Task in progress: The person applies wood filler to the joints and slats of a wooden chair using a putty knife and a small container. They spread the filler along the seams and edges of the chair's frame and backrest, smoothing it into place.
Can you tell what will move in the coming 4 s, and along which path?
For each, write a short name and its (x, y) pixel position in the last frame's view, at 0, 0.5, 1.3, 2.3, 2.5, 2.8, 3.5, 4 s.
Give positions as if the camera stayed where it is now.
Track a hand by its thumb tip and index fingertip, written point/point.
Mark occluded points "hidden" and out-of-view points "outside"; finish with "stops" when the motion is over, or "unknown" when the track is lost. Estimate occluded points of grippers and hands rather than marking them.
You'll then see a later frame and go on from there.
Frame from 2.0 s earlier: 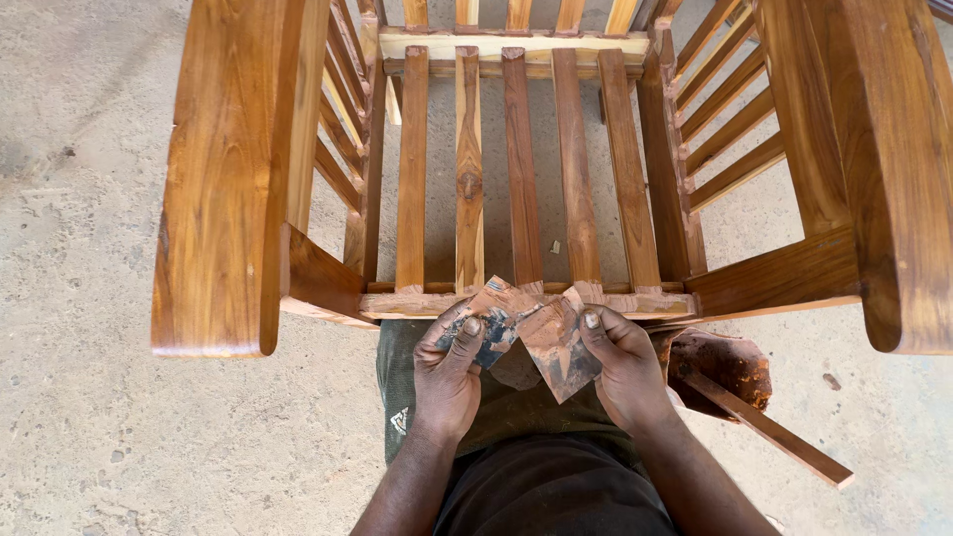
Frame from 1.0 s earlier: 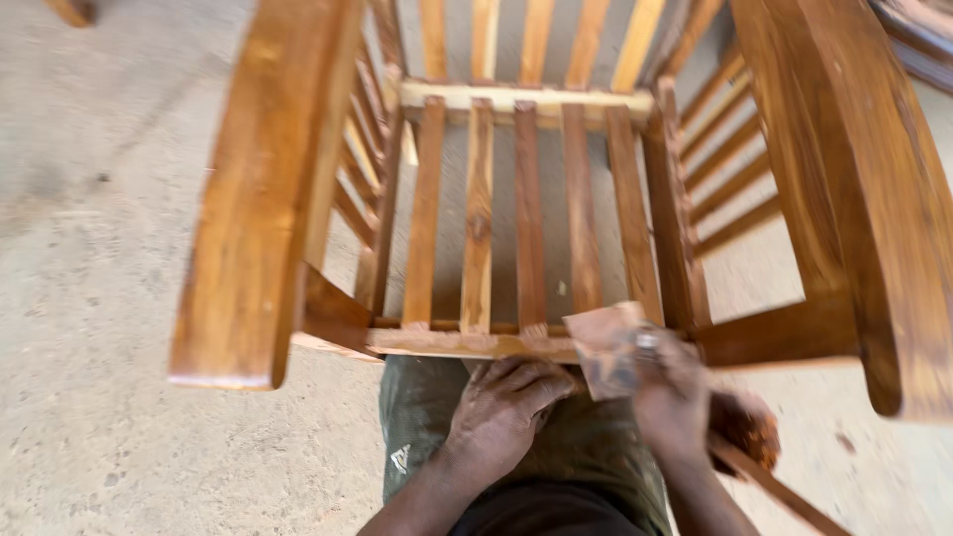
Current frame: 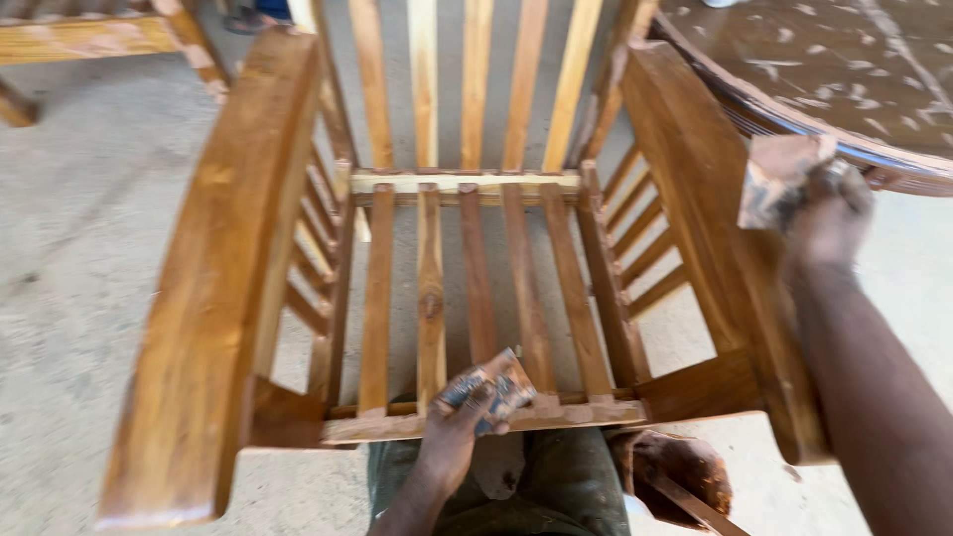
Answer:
blue-stained metal putty scraper: (491, 390) (573, 169) (610, 114) (638, 137) (659, 127) (617, 122) (684, 226) (675, 275)
square filler-coated metal putty scraper: (785, 182) (754, 129) (739, 133) (744, 127) stops
left hand: (489, 386)/(499, 364) (571, 171)/(568, 159) (616, 113)/(626, 93) (642, 144)/(656, 119) (649, 150)/(664, 114) (613, 140)/(624, 112) (695, 229)/(707, 196) (664, 297)/(697, 273)
right hand: (837, 171)/(828, 164) (786, 112)/(768, 119) (768, 102)/(744, 117) (776, 100)/(752, 108) (776, 98)/(754, 108) (778, 96)/(754, 105) (788, 100)/(763, 110) (779, 105)/(766, 113)

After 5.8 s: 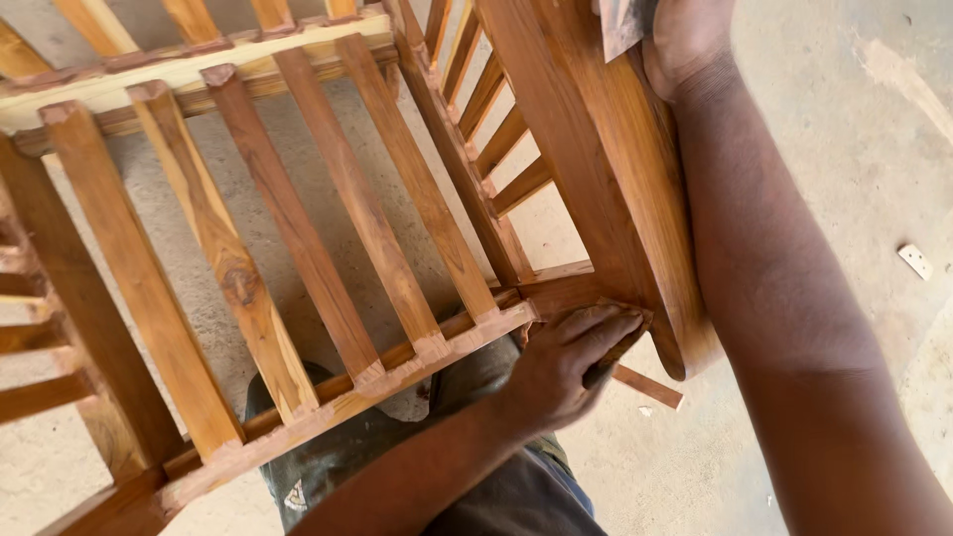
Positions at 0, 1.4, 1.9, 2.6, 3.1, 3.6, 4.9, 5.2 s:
blue-stained metal putty scraper: (619, 344) (604, 363) (549, 321) (431, 352) (312, 458) (359, 438) outside outside
square filler-coated metal putty scraper: (622, 22) hidden hidden hidden (407, 418) (417, 411) (4, 33) outside
left hand: (621, 340)/(634, 306) (615, 353)/(623, 319) (580, 322)/(587, 296) (419, 350)/(428, 330) (303, 488)/(302, 434) (367, 465)/(365, 433) outside outside

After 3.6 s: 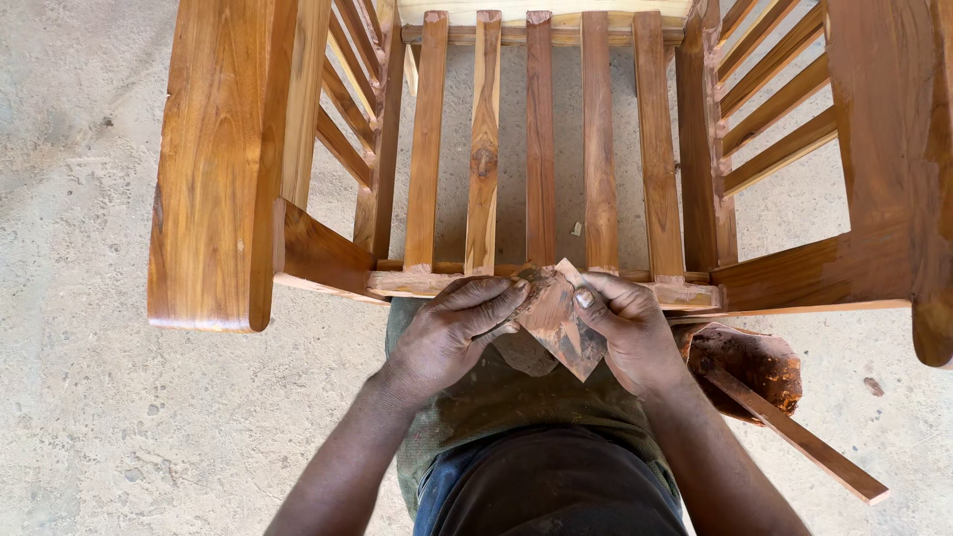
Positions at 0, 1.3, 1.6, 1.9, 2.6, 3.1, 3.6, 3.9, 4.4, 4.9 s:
blue-stained metal putty scraper: (514, 299) outside outside outside outside outside outside outside stops
square filler-coated metal putty scraper: (564, 319) outside outside outside outside outside outside outside (344, 28) (372, 24)
left hand: (506, 330)/(524, 293) (249, 7)/outside (253, 23)/outside (255, 12)/outside (257, 25)/outside (259, 29)/outside (251, 6)/outside outside outside outside
right hand: (580, 298)/(565, 285) outside outside outside outside outside (345, 9)/outside (371, 9)/outside (354, 59)/(327, 6) (380, 61)/(358, 7)

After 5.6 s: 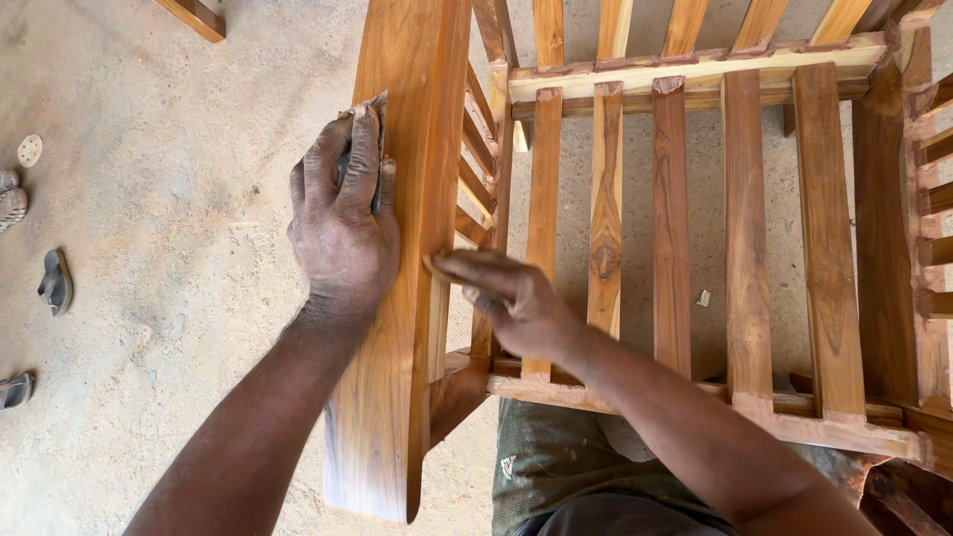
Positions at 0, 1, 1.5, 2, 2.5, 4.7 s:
blue-stained metal putty scraper: (369, 124) (331, 143) (366, 153) hidden hidden hidden
square filler-coated metal putty scraper: (459, 272) (469, 261) (462, 404) (467, 414) (459, 434) (567, 466)
left hand: (382, 170)/(367, 118) (366, 152)/(351, 104) (368, 143)/(362, 116) (365, 145)/(358, 131) (357, 142)/(349, 141) unknown
right hand: (461, 295)/(432, 269) (459, 279)/(442, 243) (467, 420)/(437, 395) (468, 406)/(443, 395) (461, 449)/(434, 424) (568, 480)/(549, 458)

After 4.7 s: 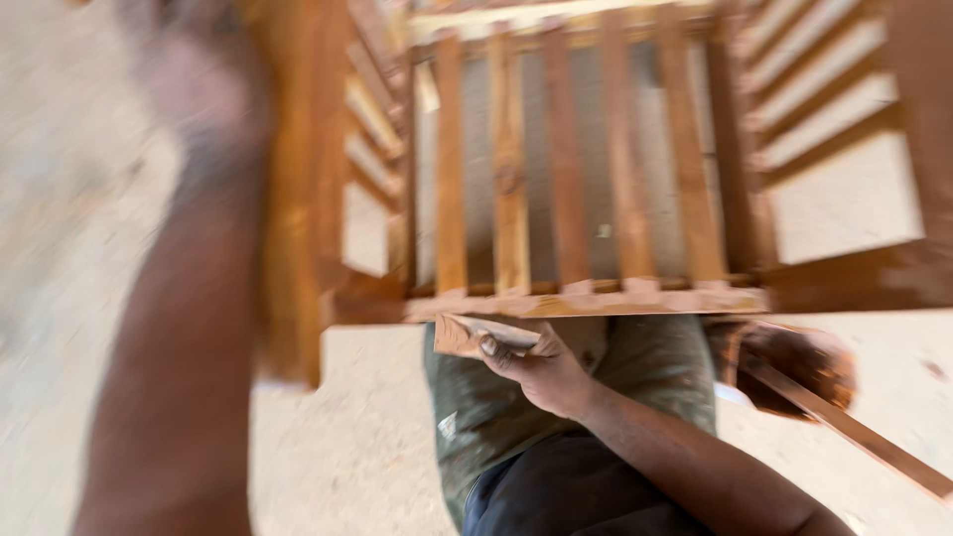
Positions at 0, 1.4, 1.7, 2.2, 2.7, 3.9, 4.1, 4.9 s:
blue-stained metal putty scraper: hidden (224, 27) (241, 23) (264, 16) (268, 15) (678, 236) (681, 232) (777, 186)
square filler-coated metal putty scraper: (479, 337) (634, 346) (622, 310) (597, 242) (657, 201) (694, 288) (698, 286) (777, 248)
right hand: (481, 347)/(463, 335) (646, 348)/(639, 325) (636, 315)/(632, 294) (612, 244)/(604, 235) (681, 204)/(669, 189) (727, 277)/(697, 266) (727, 278)/(709, 270) (812, 244)/(787, 233)

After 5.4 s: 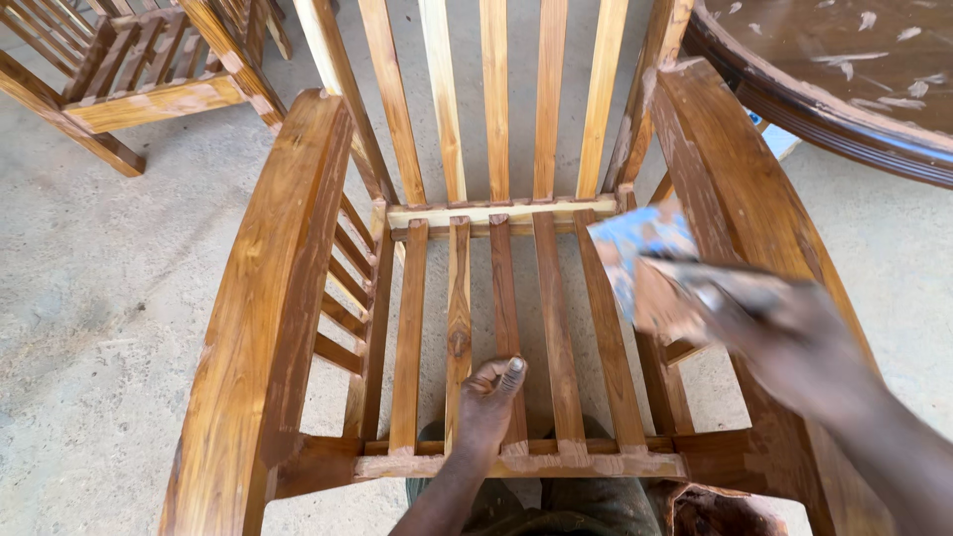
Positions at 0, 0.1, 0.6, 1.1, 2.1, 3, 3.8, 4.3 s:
blue-stained metal putty scraper: (640, 247) (605, 199) (569, 254) (577, 258) (578, 265) (578, 273) stops
square filler-coated metal putty scraper: (682, 299) (637, 245) hidden hidden hidden hidden hidden hidden
left hand: (519, 363)/(525, 368) (502, 352)/(503, 353) (539, 137)/(529, 115) outside outside outside outside outside
right hand: (709, 313)/(702, 315) (640, 246)/(636, 241) (588, 260)/(599, 266) (616, 268)/(621, 272) (614, 276)/(619, 276) (599, 275)/(613, 275) stops

